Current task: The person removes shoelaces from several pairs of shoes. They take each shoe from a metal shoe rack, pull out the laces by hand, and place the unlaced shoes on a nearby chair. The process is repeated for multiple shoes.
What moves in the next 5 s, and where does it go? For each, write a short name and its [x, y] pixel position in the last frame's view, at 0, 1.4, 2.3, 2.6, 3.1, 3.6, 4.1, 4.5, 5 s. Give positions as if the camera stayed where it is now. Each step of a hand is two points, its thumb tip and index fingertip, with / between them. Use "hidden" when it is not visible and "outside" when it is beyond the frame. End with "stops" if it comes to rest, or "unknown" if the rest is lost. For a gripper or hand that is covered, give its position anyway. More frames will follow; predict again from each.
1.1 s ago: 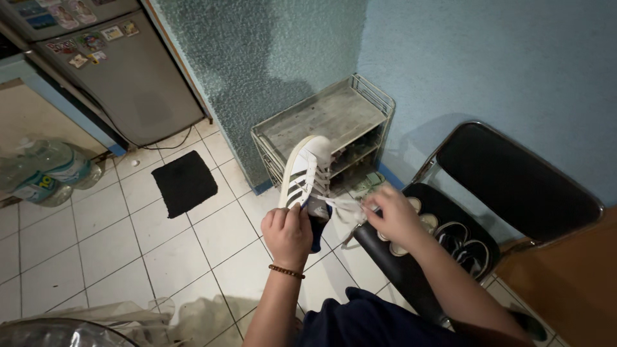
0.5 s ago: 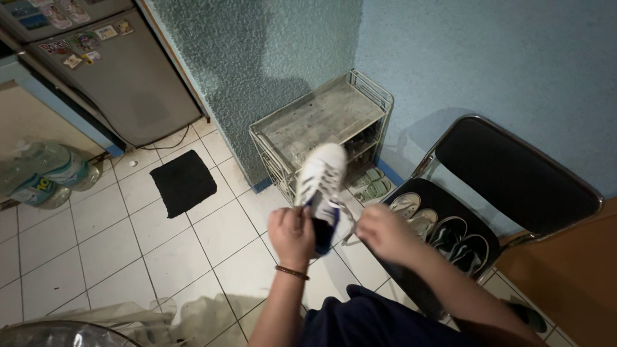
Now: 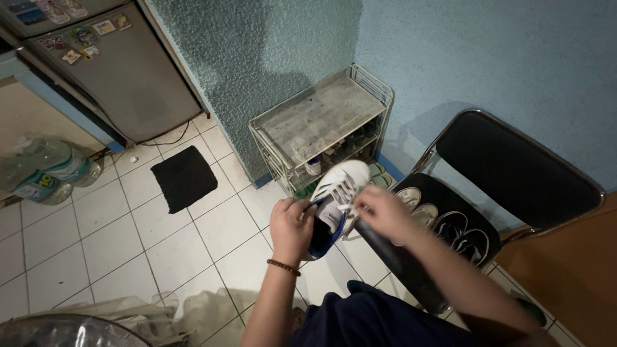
white sneaker with black stripes: [333, 204] [351, 203] [350, 203] [352, 204] [344, 201] [356, 211] [339, 197] [347, 191] [338, 193]
white shoelace: [347, 200] [359, 207] [355, 206] [357, 207] [353, 200] [370, 180] [347, 187] [349, 184] [338, 182]
left hand: [314, 207]/[309, 204] [331, 207]/[333, 199] [326, 204]/[328, 197] [330, 206]/[331, 198] [327, 207]/[324, 197] [330, 218]/[330, 210] [329, 211]/[329, 205] [323, 205]/[320, 194] [326, 201]/[320, 195]
right hand: [356, 212]/[354, 205] [348, 192]/[345, 187] [352, 193]/[343, 187] [351, 185]/[350, 184] [351, 192]/[338, 184] [397, 132]/[401, 132] [349, 220]/[347, 205] [365, 214]/[358, 208] [346, 206]/[350, 199]

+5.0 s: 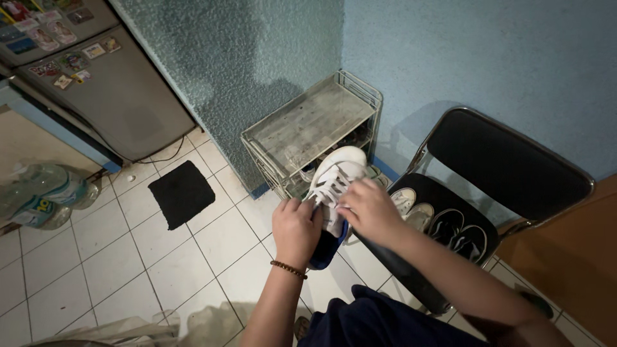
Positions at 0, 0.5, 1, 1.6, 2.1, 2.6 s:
white sneaker with black stripes: [332, 200] [325, 202] [286, 193] [319, 193] [306, 198] [330, 197]
white shoelace: [332, 190] [329, 195] [342, 196] [328, 185] [331, 189] [334, 187]
left hand: [321, 209]/[314, 204] [312, 204]/[305, 204] [268, 196]/[263, 199] [308, 199]/[299, 198] [297, 203]/[289, 202] [320, 206]/[314, 200]
right hand: [341, 213]/[344, 206] [334, 224]/[343, 221] [450, 184]/[440, 201] [342, 198]/[342, 189] [360, 179]/[359, 184] [330, 207]/[334, 196]

